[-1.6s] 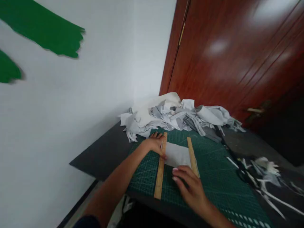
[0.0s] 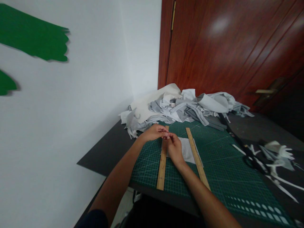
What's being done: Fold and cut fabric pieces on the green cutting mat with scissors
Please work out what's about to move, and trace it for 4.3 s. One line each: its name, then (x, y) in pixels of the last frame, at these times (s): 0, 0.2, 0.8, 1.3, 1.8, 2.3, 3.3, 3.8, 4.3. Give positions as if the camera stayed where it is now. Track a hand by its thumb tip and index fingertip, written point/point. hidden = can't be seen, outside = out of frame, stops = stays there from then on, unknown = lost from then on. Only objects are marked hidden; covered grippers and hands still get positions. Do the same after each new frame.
left hand: (169, 135)/(168, 135) (167, 132)/(165, 132) (160, 140)/(165, 140) (160, 139)/(164, 140) (165, 134)/(166, 134) stops
right hand: (168, 135)/(164, 136) (168, 137)/(167, 131) (165, 144)/(162, 139) (165, 149)/(162, 140) stops

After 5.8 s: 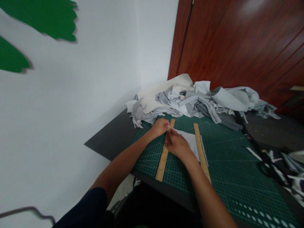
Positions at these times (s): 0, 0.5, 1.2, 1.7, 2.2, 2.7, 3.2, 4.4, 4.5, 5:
small pink tailor's chalk: (168, 128) (167, 130) (168, 128) (169, 127) (169, 128) (167, 130) (165, 132) (162, 141) stops
left hand: (168, 127)/(170, 128) (167, 131)/(167, 132) (167, 130)/(169, 130) (167, 127)/(170, 127) (168, 128)/(170, 128) (168, 130)/(169, 131) (165, 133)/(166, 136) (163, 141)/(165, 142) (163, 142)/(164, 144) (162, 144)/(164, 145)
right hand: (167, 141)/(167, 131) (167, 141)/(166, 132) (167, 142)/(166, 131) (168, 141)/(167, 131) (168, 141)/(167, 130) (167, 141)/(165, 131) (167, 139)/(165, 134) (167, 140)/(166, 138) stops

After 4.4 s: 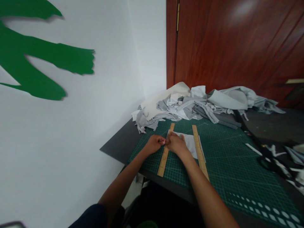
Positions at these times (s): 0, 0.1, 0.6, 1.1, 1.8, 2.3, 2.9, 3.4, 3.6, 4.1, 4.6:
small pink tailor's chalk: (163, 142) (163, 143) (163, 144) (163, 147) (164, 145) (164, 145) (168, 132) (169, 132) (167, 132) (167, 134) (166, 136)
left hand: (164, 143)/(166, 144) (164, 143)/(166, 145) (163, 145)/(166, 147) (163, 148)/(165, 149) (163, 146)/(166, 145) (163, 146)/(166, 147) (169, 132)/(169, 132) (168, 132)/(169, 132) (167, 133)/(168, 133) (167, 137)/(168, 137) (167, 138)/(167, 138)

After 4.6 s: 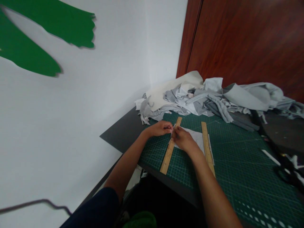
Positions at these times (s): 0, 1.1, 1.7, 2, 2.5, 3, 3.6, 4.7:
light grey fabric piece: (196, 140) (196, 140) (196, 140) (196, 140) (196, 140) (196, 140) (196, 140) (183, 136)
wooden ruler: (171, 146) (170, 145) (171, 145) (171, 146) (173, 145) (171, 144) (164, 138) (164, 140)
wooden ruler: (208, 151) (208, 151) (208, 151) (208, 151) (208, 151) (208, 151) (211, 158) (223, 157)
small pink tailor's chalk: (171, 130) (171, 133) (171, 132) (176, 127) (184, 124) (217, 130) (221, 129) (221, 129)
black scissors: (284, 167) (284, 167) (284, 167) (284, 167) (284, 167) (284, 167) (284, 167) (276, 153)
left hand: (173, 133)/(172, 132) (173, 134)/(171, 133) (173, 133)/(172, 133) (176, 126)/(176, 128) (178, 124)/(180, 124) (179, 130)/(179, 127) (178, 120)/(177, 117) (187, 131)/(184, 129)
right hand: (173, 138)/(171, 134) (173, 139)/(172, 134) (172, 139)/(172, 134) (169, 140)/(173, 131) (184, 124)/(181, 126) (216, 131)/(213, 129) (203, 135)/(200, 130) (276, 159)/(277, 153)

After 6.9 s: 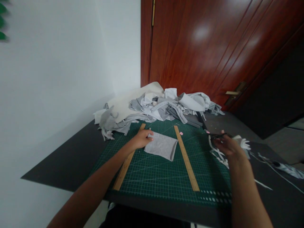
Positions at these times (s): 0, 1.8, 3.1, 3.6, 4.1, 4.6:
light grey fabric piece: (161, 146) (162, 140) (166, 140) (158, 142) (157, 143) (142, 145)
black scissors: (216, 136) (174, 143) (163, 148) (165, 146) (170, 142) (162, 150)
left hand: (154, 140)/(154, 136) (150, 145)/(148, 148) (150, 150)/(151, 144) (156, 142)/(148, 146) (154, 140)/(151, 140) (137, 131)/(133, 128)
right hand: (223, 131)/(222, 134) (169, 143)/(169, 141) (161, 149)/(161, 147) (162, 146)/(163, 144) (167, 141)/(167, 139) (160, 149)/(160, 146)

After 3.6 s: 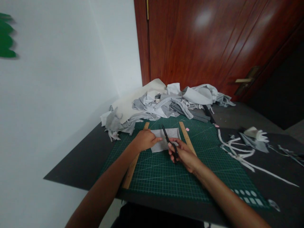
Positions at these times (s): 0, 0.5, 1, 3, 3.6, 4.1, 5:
light grey fabric piece: (163, 139) (163, 141) (147, 143) (149, 153) (150, 156) (152, 158) (152, 158)
black scissors: (170, 143) (175, 139) (167, 148) (182, 130) (194, 215) (187, 227) (185, 216)
left hand: (161, 140)/(153, 144) (159, 138)/(156, 138) (142, 130)/(137, 127) (168, 160)/(173, 156) (169, 170)/(175, 171) (175, 172)/(181, 167) (174, 177)/(180, 172)
right hand: (166, 143)/(168, 141) (171, 138)/(172, 136) (164, 147)/(165, 144) (188, 137)/(182, 129) outside/(196, 223) outside outside/(188, 227)

